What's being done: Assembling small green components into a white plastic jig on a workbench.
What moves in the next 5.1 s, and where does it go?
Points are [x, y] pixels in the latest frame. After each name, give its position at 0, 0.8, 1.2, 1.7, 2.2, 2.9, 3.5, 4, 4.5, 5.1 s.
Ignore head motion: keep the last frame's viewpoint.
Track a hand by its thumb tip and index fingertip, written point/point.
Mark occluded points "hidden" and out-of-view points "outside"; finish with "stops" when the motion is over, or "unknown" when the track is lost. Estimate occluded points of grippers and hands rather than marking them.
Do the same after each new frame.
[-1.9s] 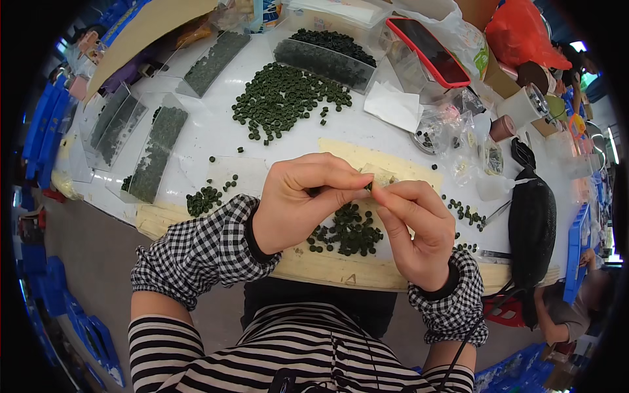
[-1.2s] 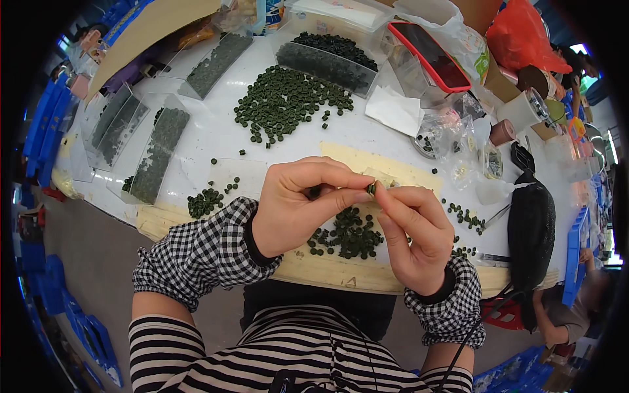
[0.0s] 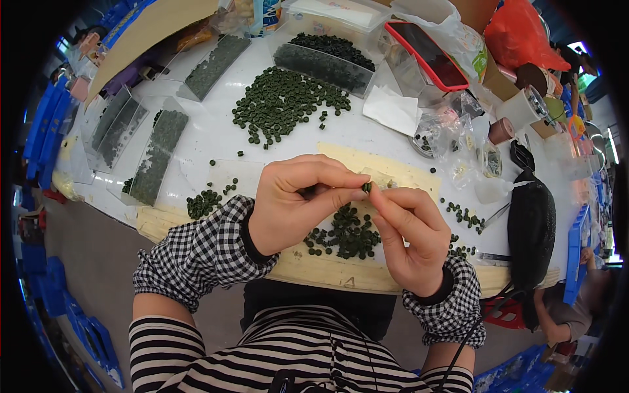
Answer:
small dark green bead: [367, 188] [365, 188] [360, 167] hidden hidden hidden hidden hidden hidden hidden
small dark green bead: hidden hidden hidden hidden hidden [369, 203] [368, 204] [365, 212] [366, 211] [362, 182]
thin needle with tan handle: [390, 183] [390, 183] [390, 183] [390, 183] [394, 182] [404, 200] [399, 200] [393, 205] [397, 192] [400, 179]
handful of dark green beads: [309, 191] [309, 191] [309, 173] [309, 175] [322, 178] hidden hidden hidden hidden hidden
left hand: [350, 195]/[364, 181] [349, 197]/[363, 184] [349, 177]/[353, 168] [314, 136]/[328, 138] [333, 144]/[355, 158] [362, 188]/[381, 198] [360, 187]/[380, 199] [361, 189]/[375, 212] [360, 188]/[374, 212] [353, 181]/[369, 176]
right hand: [373, 216]/[371, 187] [376, 214]/[371, 189] [383, 205]/[381, 178] [409, 187]/[412, 164] [399, 189]/[405, 177] [412, 200]/[410, 190] [405, 202]/[405, 191] [398, 206]/[399, 194] unknown

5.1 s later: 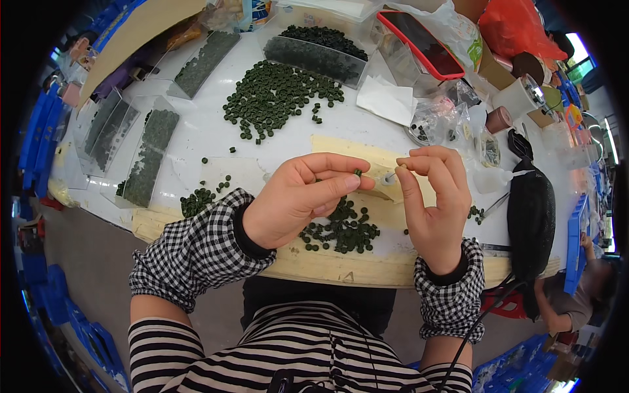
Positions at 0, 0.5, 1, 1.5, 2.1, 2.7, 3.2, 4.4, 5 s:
left hand: [348, 174]/[365, 168] [352, 190]/[360, 163] [351, 196]/[353, 178] [347, 197]/[353, 183] [348, 197]/[351, 181] [350, 195]/[353, 175] [349, 194]/[354, 175] [346, 194]/[358, 180] [347, 192]/[356, 181]
right hand: [405, 173]/[410, 166] [394, 189]/[394, 165] [375, 203]/[369, 179] [371, 208]/[365, 181] [370, 209]/[364, 182] [371, 209]/[367, 180] [371, 207]/[369, 180] [372, 210]/[365, 184] unknown

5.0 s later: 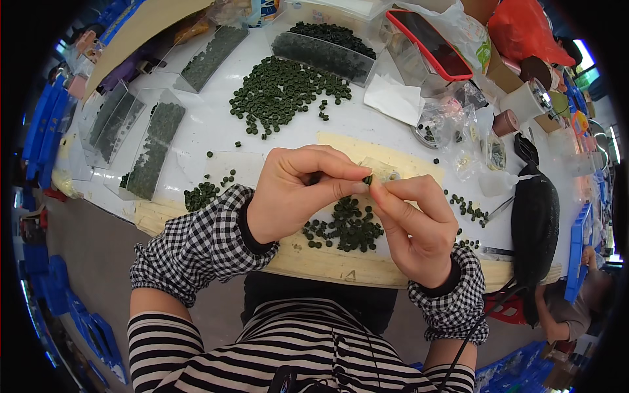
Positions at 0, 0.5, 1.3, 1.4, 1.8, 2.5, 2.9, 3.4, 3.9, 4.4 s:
small dark green bead: [367, 180] [360, 152] hidden hidden hidden hidden hidden hidden hidden hidden
small dark green bead: hidden hidden hidden hidden hidden [376, 193] [373, 190] [375, 196] [375, 194] [370, 181]
thin needle with tan handle: hidden hidden [393, 175] [393, 175] [401, 173] [407, 193] [406, 194] [404, 195] [402, 194] [403, 173]
handful of dark green beads: [313, 179] [312, 158] hidden hidden hidden hidden hidden hidden hidden hidden
left hand: [353, 189]/[363, 178] [348, 156]/[353, 150] [356, 167]/[365, 207] [365, 185]/[378, 216] [364, 188]/[382, 199] [363, 190]/[381, 182] [363, 184]/[378, 176] [362, 183]/[380, 187] [361, 181]/[379, 185] [358, 177]/[370, 173]

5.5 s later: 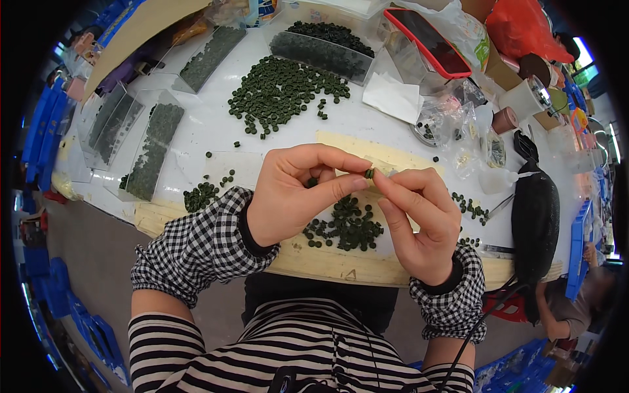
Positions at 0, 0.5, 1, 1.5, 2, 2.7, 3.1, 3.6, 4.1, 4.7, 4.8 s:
small dark green bead: [369, 174] [367, 180] [368, 180] [369, 178] [367, 178] [369, 177] [368, 178] [368, 177] [368, 176] [327, 140] [327, 140]
left hand: [353, 189]/[358, 170] [351, 192]/[358, 178] [349, 191]/[359, 178] [352, 191]/[360, 175] [352, 191]/[361, 175] [352, 191]/[363, 173] [350, 191]/[364, 174] [351, 190]/[362, 172] [353, 192]/[366, 169] [327, 142]/[327, 128] [326, 136]/[328, 120]
right hand: [381, 202]/[376, 175] [377, 206]/[371, 180] [377, 207]/[371, 181] [377, 207]/[373, 179] [377, 209]/[371, 179] [379, 205]/[373, 178] [377, 207]/[371, 180] [378, 203]/[373, 178] [380, 201]/[375, 175] [392, 189]/[391, 167] [396, 187]/[395, 167]

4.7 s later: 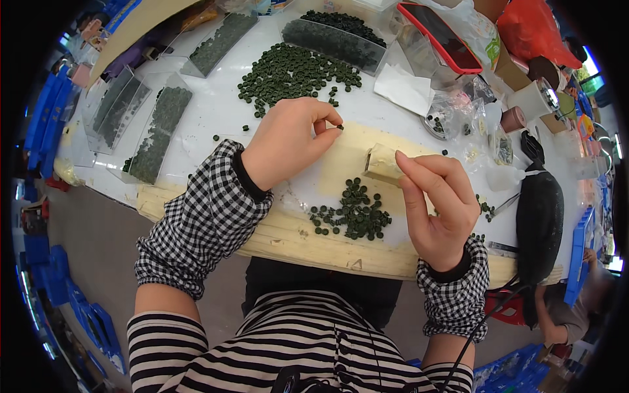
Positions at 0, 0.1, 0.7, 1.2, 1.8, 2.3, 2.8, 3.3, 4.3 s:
small dark green bead: hidden hidden hidden [361, 149] [383, 179] [380, 174] [380, 186] [382, 189] [375, 155]
thin needle with tan handle: [415, 161] [415, 161] [415, 161] [415, 162] [425, 179] [420, 179] [416, 181] [411, 183] [406, 159]
left hand: [339, 130]/[340, 115] [339, 123]/[341, 107] [314, 96]/[328, 91] [355, 131]/[380, 146] [372, 171]/[392, 174] [370, 163]/[391, 171] [373, 169]/[390, 188] [377, 170]/[389, 195] [369, 163]/[379, 147]
right hand: [405, 178]/[405, 155] [408, 176]/[409, 155] [436, 155]/[439, 138] [418, 169]/[422, 154] [438, 178]/[439, 167] [431, 180]/[432, 168] [426, 181]/[423, 168] [420, 182]/[419, 168] [416, 168]/[420, 148]

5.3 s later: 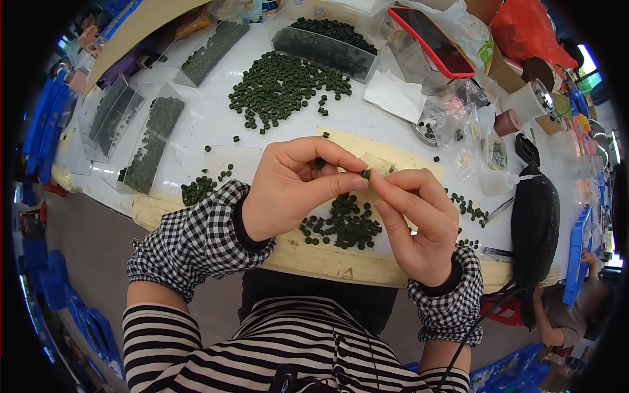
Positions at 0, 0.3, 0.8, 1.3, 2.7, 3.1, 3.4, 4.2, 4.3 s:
left hand: [353, 186]/[357, 171] [352, 186]/[357, 172] [355, 185]/[359, 168] [347, 185]/[359, 170] [347, 186]/[358, 169] [347, 186]/[358, 171] [346, 187]/[357, 172] [299, 101]/[303, 85] [291, 90]/[299, 78]
right hand: [378, 205]/[371, 176] [377, 205]/[369, 176] [380, 204]/[373, 174] [379, 205]/[372, 175] [377, 204]/[372, 175] [374, 205]/[368, 178] [375, 205]/[367, 177] [411, 178]/[411, 155] [416, 176]/[417, 154]

